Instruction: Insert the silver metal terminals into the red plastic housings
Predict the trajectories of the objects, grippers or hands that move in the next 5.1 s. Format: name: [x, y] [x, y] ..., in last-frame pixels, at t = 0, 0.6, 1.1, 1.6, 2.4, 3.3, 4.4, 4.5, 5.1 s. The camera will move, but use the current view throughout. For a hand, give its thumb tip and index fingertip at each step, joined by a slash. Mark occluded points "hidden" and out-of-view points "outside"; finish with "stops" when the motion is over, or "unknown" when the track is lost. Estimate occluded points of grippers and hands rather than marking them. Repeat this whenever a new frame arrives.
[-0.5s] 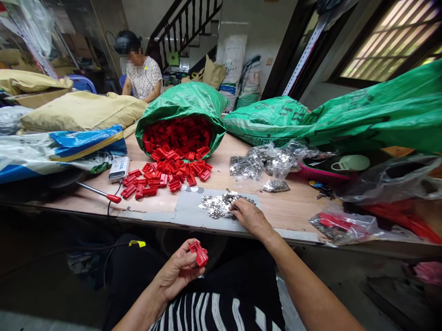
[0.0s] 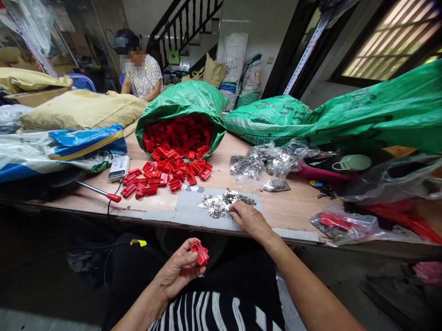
red plastic housing: [200, 253] [200, 253] [199, 250] [201, 237] [202, 240] [206, 247] [199, 241] [196, 237] [191, 231]
small yellow-handled metal tool: hidden hidden hidden hidden [215, 237] [220, 233] [219, 237] [219, 223] [219, 216]
silver metal terminal: hidden hidden hidden [231, 217] [209, 236] hidden hidden hidden hidden
left hand: [198, 253]/[196, 241] [198, 253]/[196, 241] [199, 251]/[195, 240] [207, 244]/[198, 231] [209, 244]/[205, 233] [212, 252]/[209, 240] [203, 248]/[195, 235] [200, 244]/[192, 231] [192, 235]/[188, 216]
right hand: [233, 212]/[230, 212] [234, 212]/[231, 211] [239, 217]/[236, 215] [233, 217]/[231, 217] [212, 236]/[210, 239] [209, 242]/[218, 240] [210, 240]/[211, 236] [212, 225]/[212, 225] [212, 208]/[210, 209]

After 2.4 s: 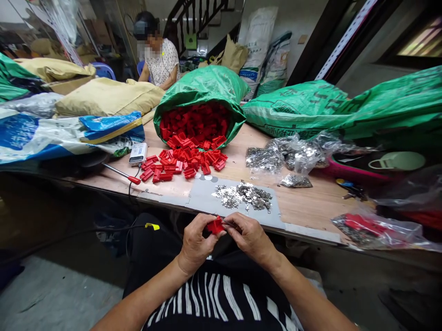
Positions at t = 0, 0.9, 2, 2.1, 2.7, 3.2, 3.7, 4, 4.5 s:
red plastic housing: [215, 226] [219, 233] [212, 227] [209, 223] [204, 217] [206, 214] [209, 215] [212, 216] [212, 212]
small yellow-handled metal tool: [229, 225] [234, 222] [233, 226] [233, 213] [233, 206] [233, 201] [229, 217] [234, 217] [230, 210]
silver metal terminal: hidden hidden hidden hidden hidden [224, 205] [217, 219] [219, 218] [216, 213]
left hand: [222, 231]/[219, 220] [224, 239]/[222, 227] [216, 234]/[209, 222] [213, 230]/[206, 218] [206, 221]/[202, 204] [205, 214]/[203, 200] [210, 215]/[210, 201] [214, 218]/[214, 202] [219, 220]/[216, 201]
right hand: [226, 224]/[223, 226] [223, 229]/[232, 228] [224, 227]/[224, 224] [225, 214]/[225, 214] [226, 198]/[224, 199] [226, 204]/[225, 206] [217, 223]/[216, 225] [220, 223]/[222, 219] [223, 213]/[220, 209]

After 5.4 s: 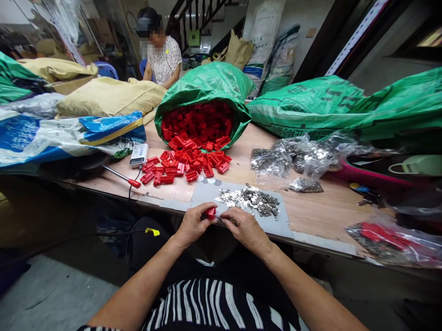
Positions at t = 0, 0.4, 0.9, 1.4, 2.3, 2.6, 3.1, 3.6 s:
red plastic housing: [210, 213] [211, 213] [210, 212] [208, 213] [209, 216] [209, 214] [216, 225] [214, 227]
left hand: [215, 219]/[217, 206] [214, 218]/[217, 205] [216, 219]/[215, 208] [214, 220]/[214, 208] [214, 221]/[215, 210] [216, 221]/[214, 210] [212, 215]/[212, 219] [208, 215]/[217, 219]
right hand: [225, 219]/[219, 219] [223, 220]/[218, 220] [228, 217]/[221, 213] [227, 220]/[222, 219] [222, 221]/[218, 222] [227, 216]/[222, 215] [225, 231]/[216, 217] [224, 230]/[214, 220]

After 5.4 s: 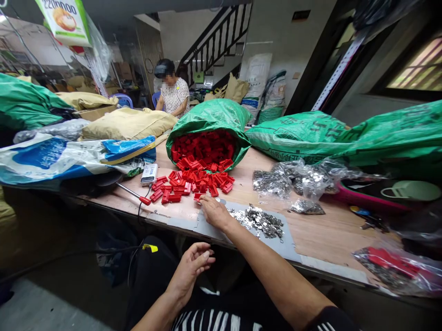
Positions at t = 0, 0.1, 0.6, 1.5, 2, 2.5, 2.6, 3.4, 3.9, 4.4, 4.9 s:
red plastic housing: [198, 198] [198, 202] [214, 249] [218, 246] [219, 250] [221, 260] [221, 261] [222, 260] [227, 269] stops
small yellow-handled metal tool: hidden hidden hidden [262, 236] [244, 242] [234, 251] [234, 252] [245, 248] [241, 252] [247, 254] [245, 262]
silver metal terminal: hidden hidden hidden [254, 236] [229, 243] [228, 249] [227, 250] hidden hidden hidden hidden
left hand: [208, 251]/[209, 246] [205, 245]/[205, 238] [214, 251]/[214, 242] [223, 254]/[212, 235] [215, 240]/[222, 234] [218, 245]/[225, 250] [219, 246]/[226, 252] [219, 247]/[225, 247] [224, 251]/[230, 252] [229, 272]/[235, 250] [230, 278]/[234, 262]
right hand: [203, 209]/[196, 205] [205, 216]/[197, 210] [235, 256]/[229, 253] [255, 236]/[256, 238] [234, 246]/[231, 246] [231, 251]/[227, 255] [231, 252]/[227, 255] [232, 250]/[236, 254] [231, 258]/[237, 259] [233, 255]/[239, 253] [235, 266]/[233, 257]

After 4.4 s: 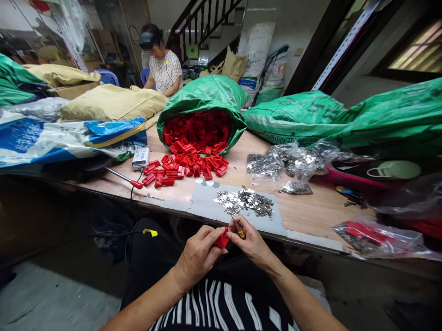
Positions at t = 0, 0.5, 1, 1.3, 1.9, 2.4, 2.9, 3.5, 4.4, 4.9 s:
red plastic housing: [222, 240] [221, 243] [220, 242] [213, 229] [213, 230] [212, 225] [214, 224] [207, 213] [207, 211] [207, 209]
small yellow-handled metal tool: [239, 230] [237, 237] [239, 241] [243, 215] [245, 210] [235, 222] [232, 227] [226, 217] [219, 216] [219, 215]
silver metal terminal: hidden hidden hidden hidden [239, 209] [222, 223] [222, 228] [217, 220] [211, 210] [211, 209]
left hand: [222, 246]/[227, 227] [222, 251]/[227, 237] [219, 246]/[221, 234] [214, 233]/[214, 223] [216, 234]/[216, 223] [212, 223]/[211, 208] [215, 224]/[216, 208] [213, 220]/[208, 207] [211, 216]/[214, 203] [211, 216]/[213, 203]
right hand: [226, 231]/[231, 230] [227, 241]/[226, 234] [231, 242]/[228, 236] [239, 215]/[238, 215] [239, 210]/[240, 212] [226, 225]/[224, 225] [223, 235]/[223, 234] [226, 221]/[219, 216] [221, 218]/[215, 217] [221, 217]/[215, 215]

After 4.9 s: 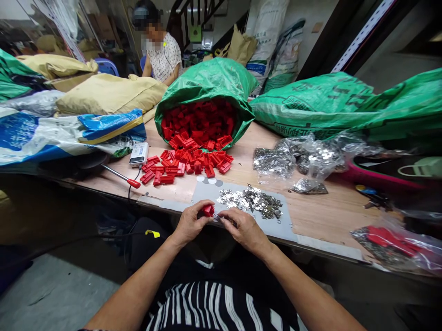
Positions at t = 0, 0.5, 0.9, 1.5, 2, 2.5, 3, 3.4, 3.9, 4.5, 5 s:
red plastic housing: [208, 211] [215, 219] [214, 223] [204, 205] [206, 207] [206, 207] [205, 209] [206, 210] [207, 210] [205, 209] [213, 223]
small yellow-handled metal tool: [221, 217] [230, 219] [228, 222] [227, 209] [217, 212] [216, 212] [221, 211] [224, 217] [217, 215] [219, 216] hidden
left hand: [213, 218]/[215, 204] [220, 228]/[216, 210] [221, 233]/[215, 213] [210, 212]/[211, 198] [211, 214]/[212, 200] [211, 214]/[213, 202] [210, 215]/[210, 204] [211, 217]/[212, 205] [211, 216]/[214, 203] [212, 215]/[211, 205] [210, 213]/[209, 217]
right hand: [223, 219]/[217, 216] [221, 222]/[229, 219] [221, 226]/[228, 220] [226, 211]/[221, 208] [220, 215]/[214, 213] [219, 214]/[214, 214] [223, 214]/[217, 211] [226, 219]/[221, 217] [221, 217]/[216, 215] [221, 217]/[216, 215] [224, 228]/[216, 212]

